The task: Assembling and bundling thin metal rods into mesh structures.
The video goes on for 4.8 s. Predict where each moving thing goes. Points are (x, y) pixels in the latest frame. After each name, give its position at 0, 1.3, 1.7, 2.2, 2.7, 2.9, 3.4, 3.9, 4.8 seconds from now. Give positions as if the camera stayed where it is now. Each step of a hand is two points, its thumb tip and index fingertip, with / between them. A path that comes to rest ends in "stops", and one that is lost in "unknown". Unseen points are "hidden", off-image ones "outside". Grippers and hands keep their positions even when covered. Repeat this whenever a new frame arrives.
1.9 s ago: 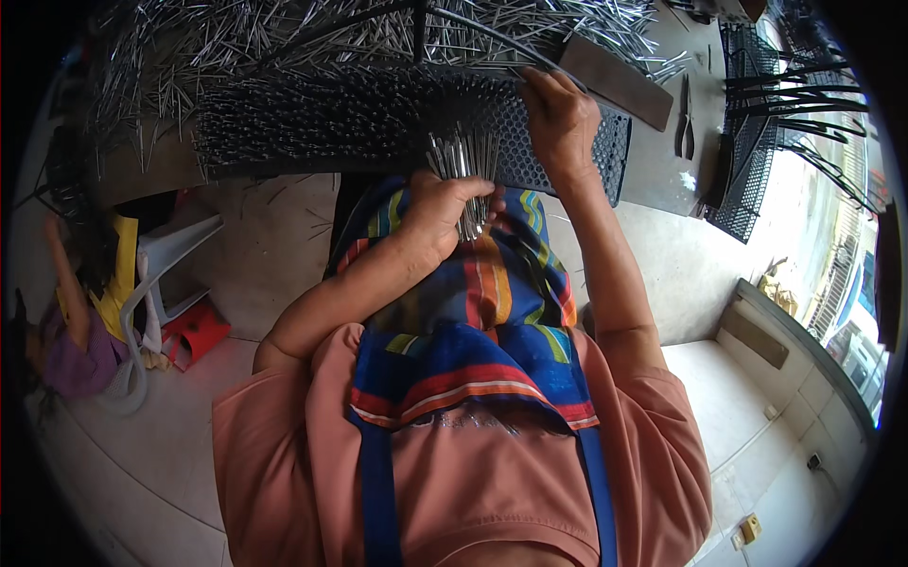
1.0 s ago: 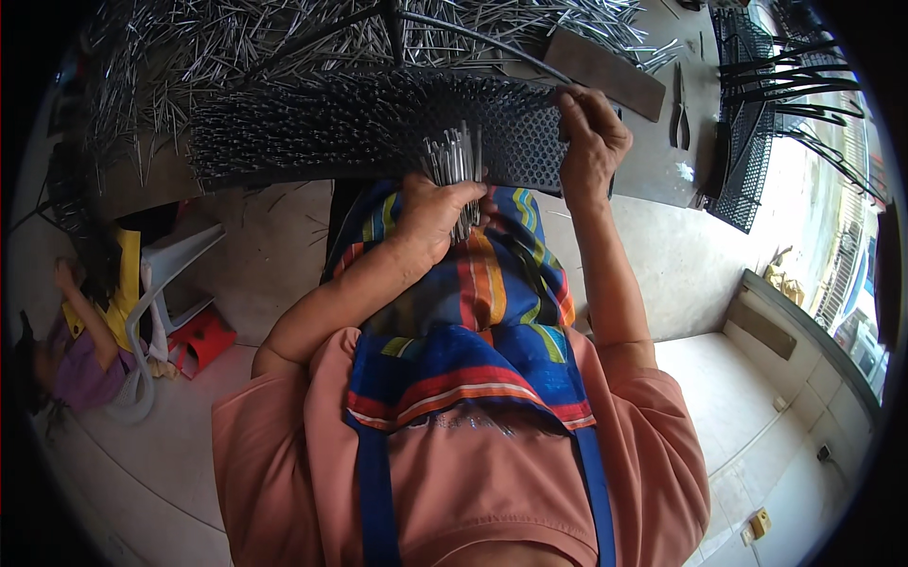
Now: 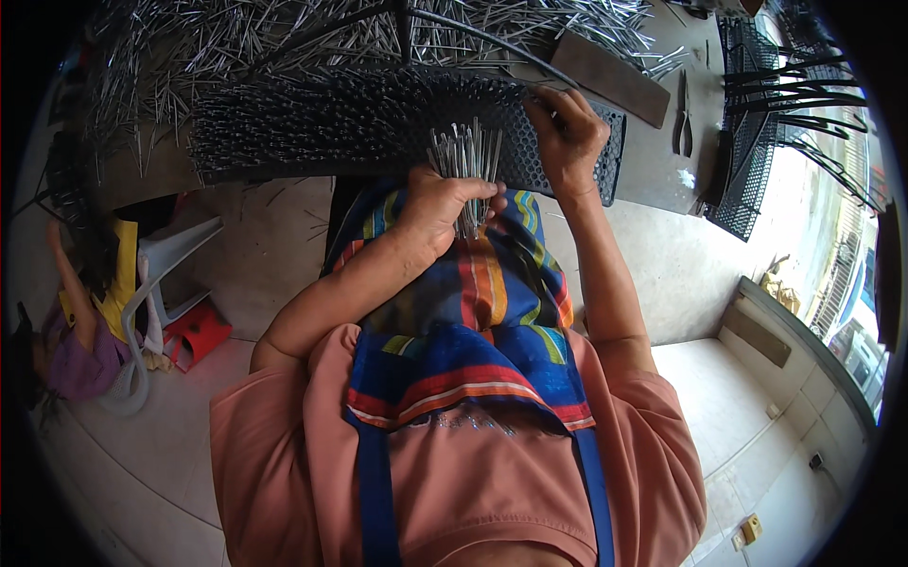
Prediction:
bundle of thin metal rods: (468, 172) (462, 185) (469, 180) (475, 177) (476, 174) (477, 174) (467, 172) (463, 189) (431, 194)
left hand: (496, 188)/(493, 172) (486, 206)/(488, 195) (494, 199)/(494, 192) (500, 193)/(499, 187) (501, 190)/(501, 184) (501, 189)/(502, 180) (490, 190)/(492, 176) (486, 207)/(489, 187) (455, 209)/(459, 190)
right hand: (536, 103)/(537, 94) (562, 100)/(566, 97) (554, 103)/(558, 99) (549, 100)/(555, 96) (552, 95)/(554, 90) (554, 94)/(555, 83) (544, 116)/(550, 106) (490, 171)/(495, 174) (470, 88)/(471, 82)

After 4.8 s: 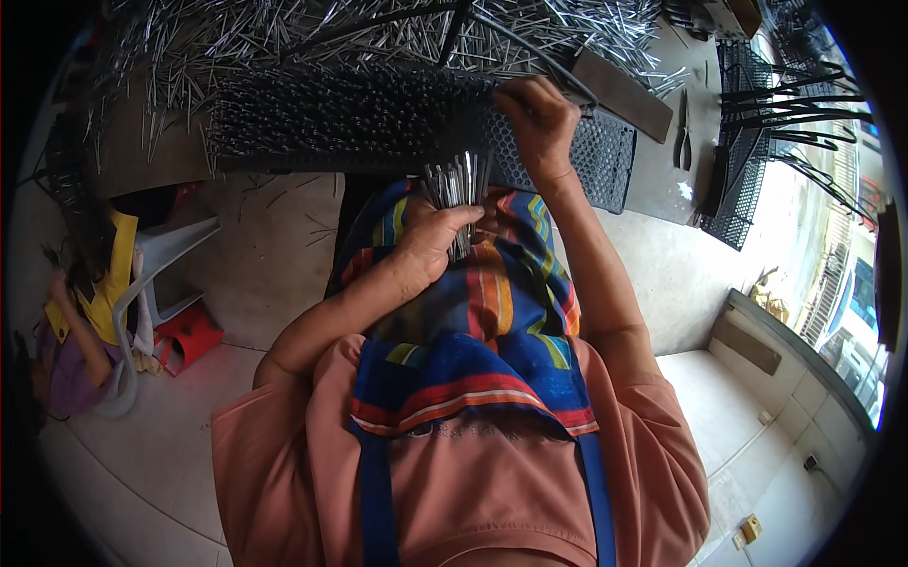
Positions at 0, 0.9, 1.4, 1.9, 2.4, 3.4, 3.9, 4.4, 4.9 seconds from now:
bundle of thin metal rods: (460, 194) (462, 189) (458, 183) (467, 185) (470, 185) (475, 185) (478, 180) stops
left hand: (483, 210)/(487, 193) (488, 200)/(492, 182) (487, 196)/(489, 177) (490, 200)/(493, 180) (492, 198)/(496, 183) (502, 193)/(503, 184) stops
right hand: (504, 95)/(506, 89) (491, 92)/(479, 72) (526, 130)/(525, 134) (534, 102)/(537, 95) (520, 99)/(523, 91) (555, 104)/(560, 99) (546, 100)/(550, 94) (543, 107)/(545, 99) (534, 102)/(538, 95)

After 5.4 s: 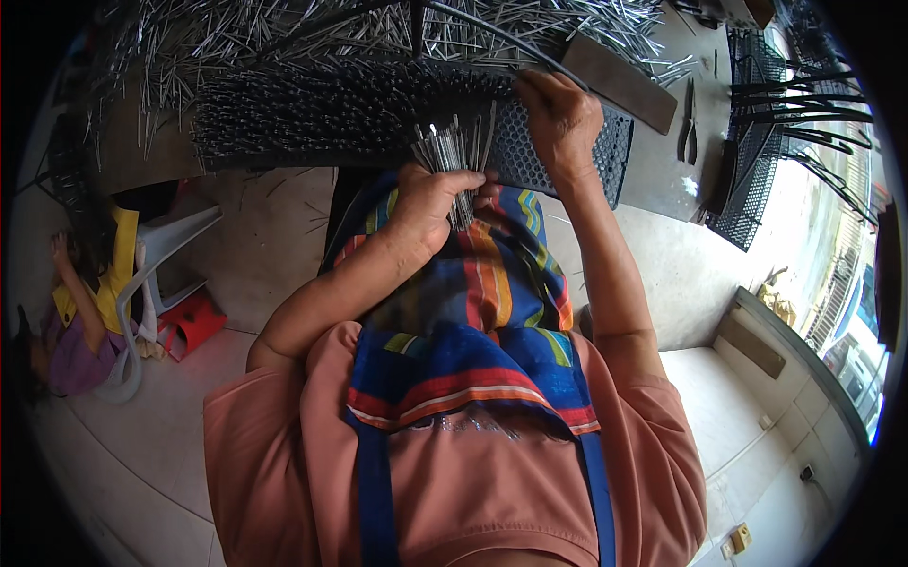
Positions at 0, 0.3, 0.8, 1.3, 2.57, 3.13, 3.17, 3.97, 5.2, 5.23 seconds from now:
bundle of thin metal rods: (454, 166) (458, 169) (476, 174) (504, 179) (521, 176) (525, 171) (524, 172) (530, 176) stops
thin metal rod: hidden hidden (515, 159) (603, 114) (587, 99) hidden hidden hidden hidden hidden
thin metal rod: hidden hidden hidden hidden hidden (561, 161) (559, 166) (613, 113) hidden hidden
left hand: (480, 175)/(483, 160) (483, 184)/(486, 168) (503, 190)/(507, 175) (526, 191)/(530, 184) (542, 193)/(546, 180) (549, 190)/(555, 173) (550, 193)/(556, 176) (549, 189)/(554, 188) stops
right hand: (521, 83)/(527, 69) (520, 82)/(520, 67) (514, 152)/(513, 151) (627, 116)/(631, 114) (596, 107)/(601, 99) (588, 135)/(592, 130) (577, 147)/(578, 145) (629, 118)/(633, 113) (603, 118)/(607, 112) (603, 118)/(607, 112)

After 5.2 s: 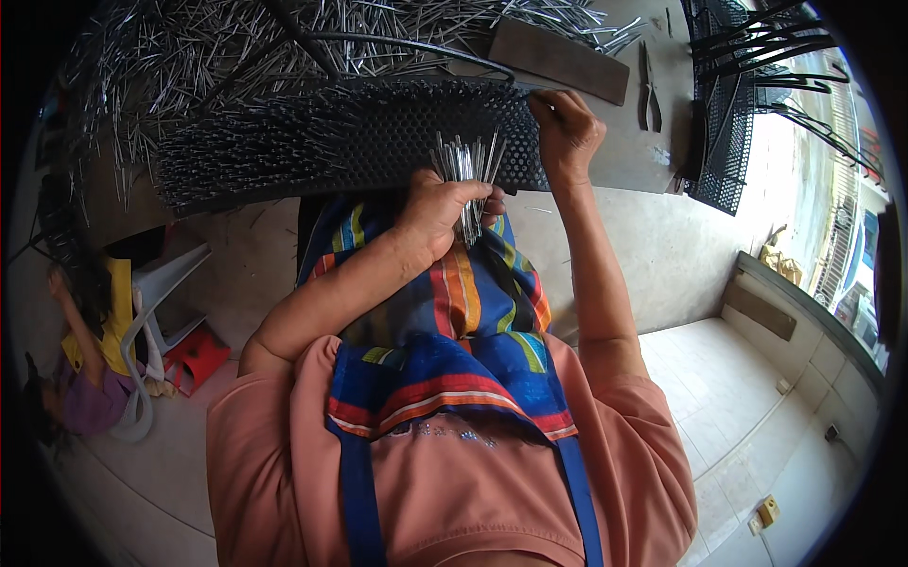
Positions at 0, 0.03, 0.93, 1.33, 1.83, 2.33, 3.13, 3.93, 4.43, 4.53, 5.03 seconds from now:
bundle of thin metal rods: (467, 177) (468, 176) (474, 169) (482, 180) (463, 206) (460, 210) (473, 184) (485, 182) (472, 206) (469, 204) (468, 195)
thin metal rod: hidden hidden hidden (523, 170) (553, 137) (552, 96) hidden hidden hidden hidden hidden
thin metal rod: hidden hidden hidden hidden hidden hidden hidden (518, 169) (582, 105) (577, 105) hidden
left hand: (489, 189)/(493, 185) (490, 189)/(493, 185) (498, 180)/(502, 173) (505, 197)/(509, 181) (483, 217)/(489, 208) (480, 222)/(486, 217) (493, 197)/(499, 195) (509, 192)/(516, 182) (488, 214)/(496, 205) stops
right hand: (540, 101)/(543, 93) (540, 101)/(544, 94) (549, 98)/(556, 96) (513, 160)/(518, 171) (569, 128)/(570, 131) (571, 102)/(576, 100) (557, 97)/(560, 90) (521, 160)/(526, 167) (605, 107)/(610, 106) (594, 106)/(602, 104) (571, 105)/(577, 99)

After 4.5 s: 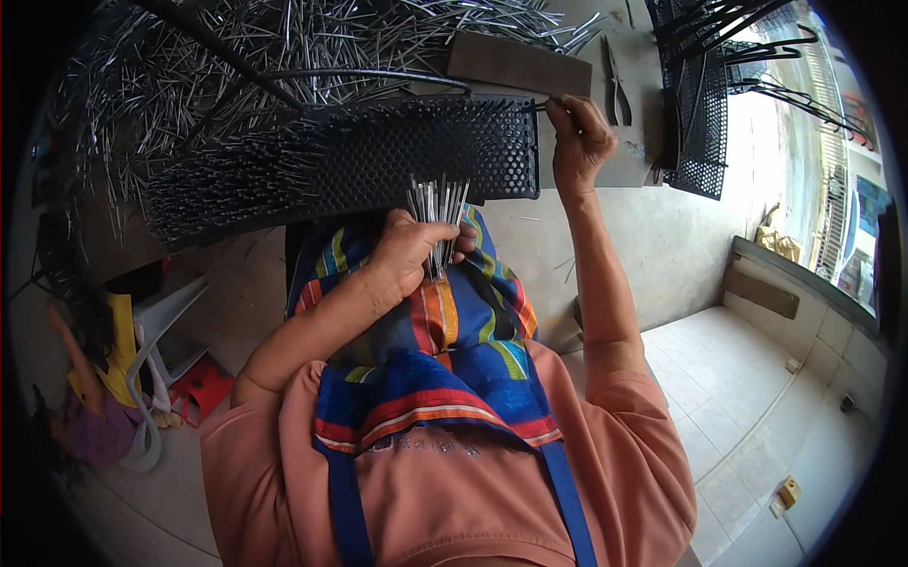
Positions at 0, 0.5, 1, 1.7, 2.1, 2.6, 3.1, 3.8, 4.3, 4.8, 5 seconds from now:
bundle of thin metal rods: (438, 218) (436, 210) (439, 203) (411, 202) (407, 195) (409, 198) (410, 192) (417, 193) (420, 188) (420, 211) (430, 236)
thin metal rod: hidden hidden hidden (472, 168) (452, 181) (461, 109) hidden hidden hidden hidden hidden
left hand: (455, 226)/(462, 216) (457, 221)/(463, 212) (460, 212)/(466, 199) (442, 196)/(446, 191) (435, 189)/(440, 184) (429, 201)/(437, 192) (436, 196)/(439, 183) (438, 196)/(444, 183) (443, 194)/(451, 183) (443, 200)/(448, 201) (453, 234)/(461, 235)
right hand: (551, 106)/(558, 103) (529, 109)/(535, 101) (543, 102)/(545, 93) (477, 152)/(481, 156) (457, 158)/(460, 163) (468, 112)/(470, 106) (460, 120)/(468, 116) (493, 104)/(497, 100) (477, 112)/(483, 109) (512, 112)/(513, 115) (521, 100)/(524, 98)

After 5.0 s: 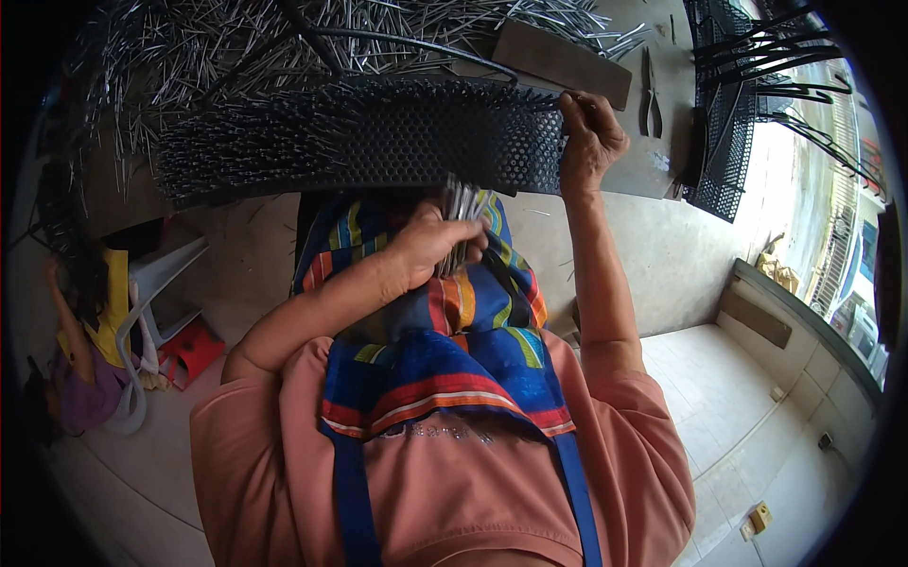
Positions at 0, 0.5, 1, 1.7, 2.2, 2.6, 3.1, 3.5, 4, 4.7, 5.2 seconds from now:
bundle of thin metal rods: (457, 221) (466, 197) (469, 177) (463, 169) (441, 195) (420, 208) (421, 207) (416, 209) (396, 213) (401, 203) (401, 199)
thin metal rod: hidden hidden hidden hidden hidden hidden hidden (492, 142) (519, 137) (474, 97) hidden
left hand: (481, 222)/(488, 224) (480, 205)/(488, 201) (495, 184)/(502, 172) (486, 166)/(496, 169) (463, 187)/(471, 192) (439, 201)/(447, 207) (439, 198)/(451, 199) (436, 203)/(447, 205) (418, 208)/(426, 211) (422, 195)/(434, 199) (421, 192)/(431, 195)
right hand: (567, 99)/(570, 98) (541, 101)/(545, 95) (503, 158)/(510, 168) (563, 107)/(569, 100) (555, 114)/(562, 101) (554, 111)/(560, 105) (497, 145)/(499, 132) (504, 140)/(506, 139) (550, 139)/(556, 140) (484, 92)/(487, 90) (478, 89)/(481, 88)

